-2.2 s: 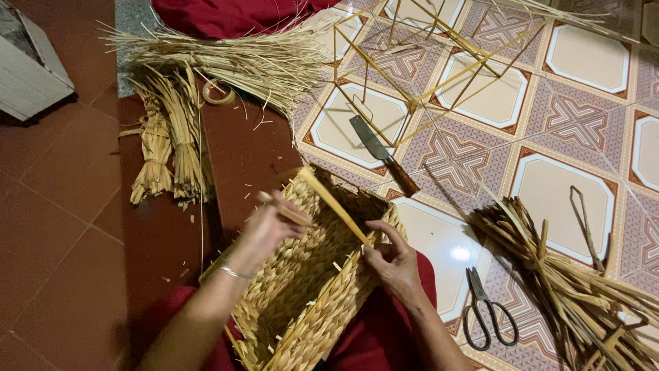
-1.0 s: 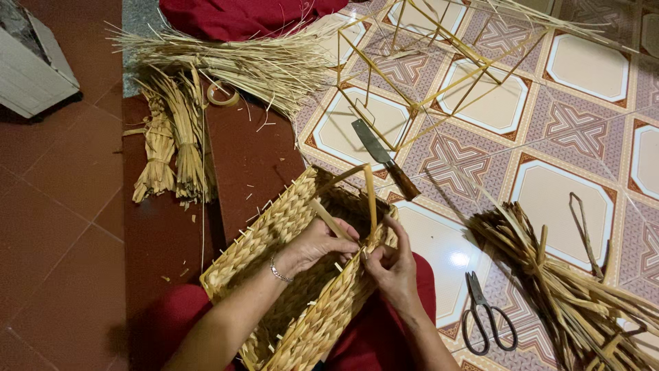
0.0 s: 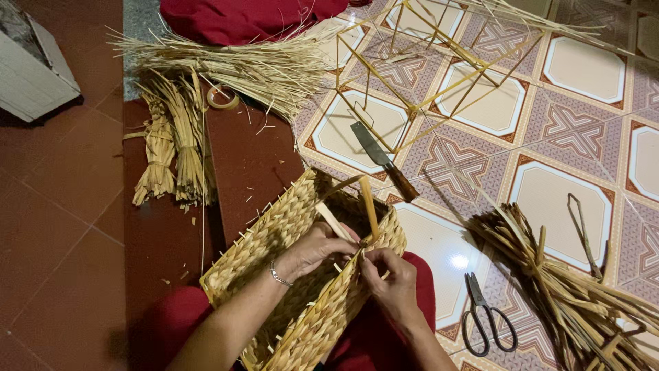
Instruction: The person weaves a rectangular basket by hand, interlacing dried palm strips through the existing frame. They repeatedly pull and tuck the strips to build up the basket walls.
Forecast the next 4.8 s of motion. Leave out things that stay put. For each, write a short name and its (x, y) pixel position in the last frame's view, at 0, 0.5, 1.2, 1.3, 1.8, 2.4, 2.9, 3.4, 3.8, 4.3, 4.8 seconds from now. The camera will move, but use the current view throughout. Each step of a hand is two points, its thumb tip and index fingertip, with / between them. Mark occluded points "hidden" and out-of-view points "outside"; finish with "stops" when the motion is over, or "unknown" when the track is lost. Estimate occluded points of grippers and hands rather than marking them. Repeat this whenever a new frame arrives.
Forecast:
flat dried palm strip: (358, 178) (381, 271) (413, 307) (412, 307) (382, 280) (384, 299) (365, 316) (370, 262) (281, 174) (281, 197) (292, 189)
left hand: (355, 248)/(355, 241) (360, 248)/(357, 243) (367, 249)/(360, 252) (372, 248)/(357, 254) (352, 261)/(359, 245) (362, 259)/(358, 260) (366, 252)/(356, 259) (341, 224)/(345, 227) (272, 155)/(279, 157) (252, 178)/(251, 159) (264, 191)/(277, 202)
right hand: (367, 260)/(368, 260) (465, 334)/(466, 336) (468, 340)/(466, 331) (439, 319)/(435, 307) (381, 284)/(393, 291) (388, 304)/(385, 313) (376, 297)/(370, 294) (370, 250)/(359, 236) (369, 260)/(364, 235) (366, 264)/(367, 230) (365, 261)/(367, 228)

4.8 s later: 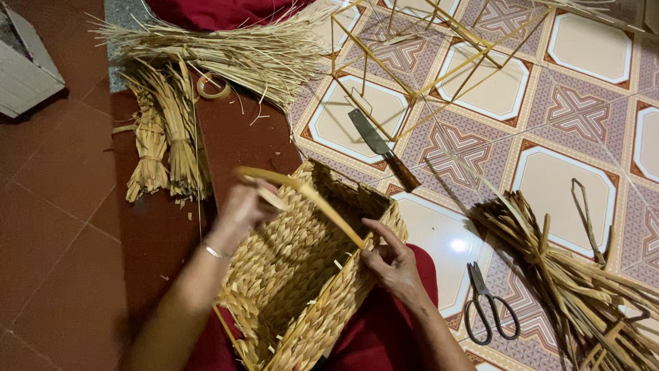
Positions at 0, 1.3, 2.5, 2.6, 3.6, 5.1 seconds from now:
flat dried palm strip: (289, 181) (370, 171) (368, 260) (331, 233) (410, 292) (352, 291)
left hand: (260, 183)/(274, 195) (353, 245)/(354, 233) (356, 245)/(356, 240) (355, 248)/(357, 240) (366, 252)/(356, 254) (344, 242)/(348, 255)
right hand: (364, 253)/(366, 220) (363, 253)/(374, 245) (394, 281)/(395, 286) (416, 297)/(415, 300) (418, 286)/(412, 275) (369, 247)/(362, 227)

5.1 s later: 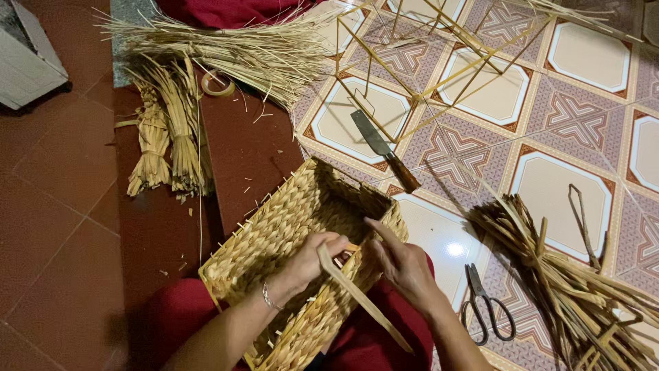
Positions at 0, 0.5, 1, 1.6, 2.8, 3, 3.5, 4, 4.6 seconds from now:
flat dried palm strip: (352, 289) (264, 197) (274, 202) (278, 192) (324, 198) (330, 204) (324, 204) (344, 224) (395, 318)
left hand: (345, 240)/(348, 253) (267, 191)/(271, 197) (233, 178)/(224, 159) (275, 200)/(288, 211) (348, 247)/(345, 244) (352, 249)/(348, 242) (352, 250)/(351, 238) (350, 234)/(345, 233) (355, 247)/(358, 247)
right hand: (370, 245)/(363, 225) (365, 246)/(363, 235) (364, 265)/(362, 250) (369, 259)/(364, 248) (360, 259)/(363, 249) (360, 260)/(365, 251) (359, 259)/(363, 251) (372, 272)/(379, 276) (442, 352)/(441, 343)

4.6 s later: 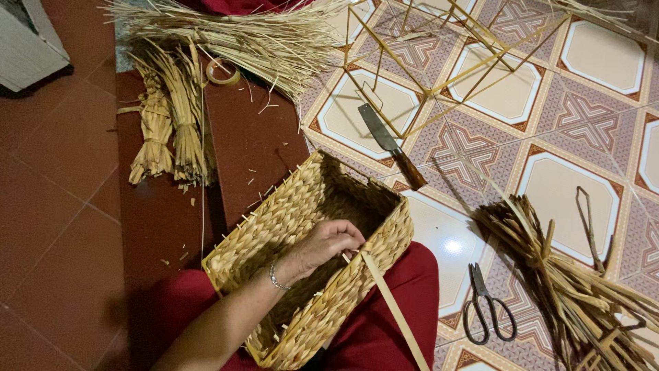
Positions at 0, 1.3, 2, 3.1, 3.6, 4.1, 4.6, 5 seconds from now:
flat dried palm strip: (397, 314) (375, 286) (325, 292) (293, 202) (280, 199) (310, 220) (334, 209) (330, 208)
left hand: (360, 244)/(363, 243) (354, 258)/(354, 255) (347, 240)/(333, 256) (275, 194)/(270, 187) (258, 173)/(280, 195) (345, 244)/(345, 235) (354, 252)/(353, 240) (353, 247)/(352, 238)
right hand: (442, 349)/(441, 340) (376, 288)/(384, 293) (377, 248)/(370, 229) (367, 269)/(364, 253) (365, 265)/(362, 252) (367, 265)/(362, 254) (365, 262)/(365, 257) (360, 260)/(363, 255)

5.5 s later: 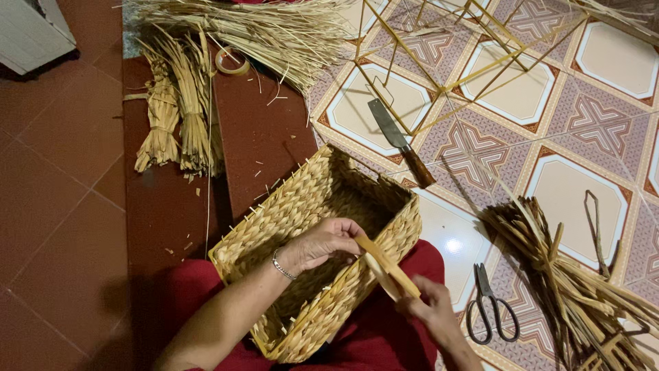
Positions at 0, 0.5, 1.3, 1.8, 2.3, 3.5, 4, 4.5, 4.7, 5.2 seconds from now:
flat dried palm strip: (386, 265) (403, 312) (371, 277) (379, 290) (342, 277) (291, 196) (303, 201) (325, 222) (330, 220) (330, 219)
left hand: (361, 250)/(363, 240) (360, 255)/(361, 243) (365, 258)/(354, 261) (363, 269)/(360, 262) (350, 240)/(343, 255) (261, 191)/(259, 165) (304, 211)/(317, 218) (347, 255)/(341, 237) (350, 257)/(346, 242) (351, 255)/(351, 241)

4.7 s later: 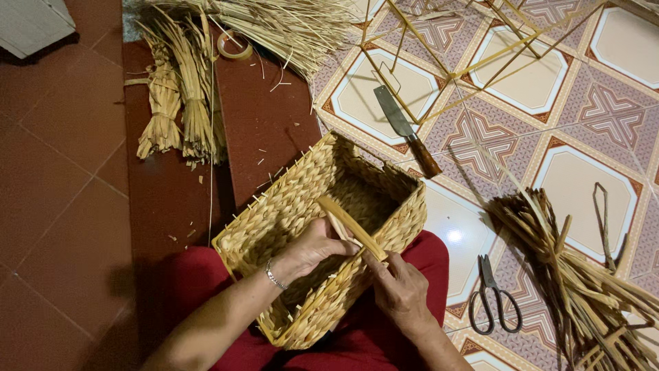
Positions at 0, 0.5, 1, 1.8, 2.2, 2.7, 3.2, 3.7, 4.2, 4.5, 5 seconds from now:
flat dried palm strip: (336, 210) (336, 210) (340, 216) (370, 257) (393, 291) (407, 309) (378, 269) (380, 281) (372, 293) (335, 259) (302, 185)
left hand: (355, 248)/(351, 233) (356, 247)/(357, 232) (358, 250)/(358, 236) (359, 243)/(362, 241) (359, 252)/(363, 245) (364, 259)/(365, 248) (358, 257)/(359, 255) (364, 259)/(360, 258) (360, 244)/(354, 253) (341, 223)/(348, 234) (284, 159)/(259, 136)
right hand: (378, 270)/(367, 250) (372, 266)/(371, 254) (371, 256)/(372, 253) (401, 297)/(405, 300) (461, 349)/(461, 353) (454, 348)/(457, 332) (379, 276)/(390, 283) (382, 289)/(388, 302) (395, 258)/(383, 252) (370, 248)/(367, 231) (368, 258)/(372, 240)

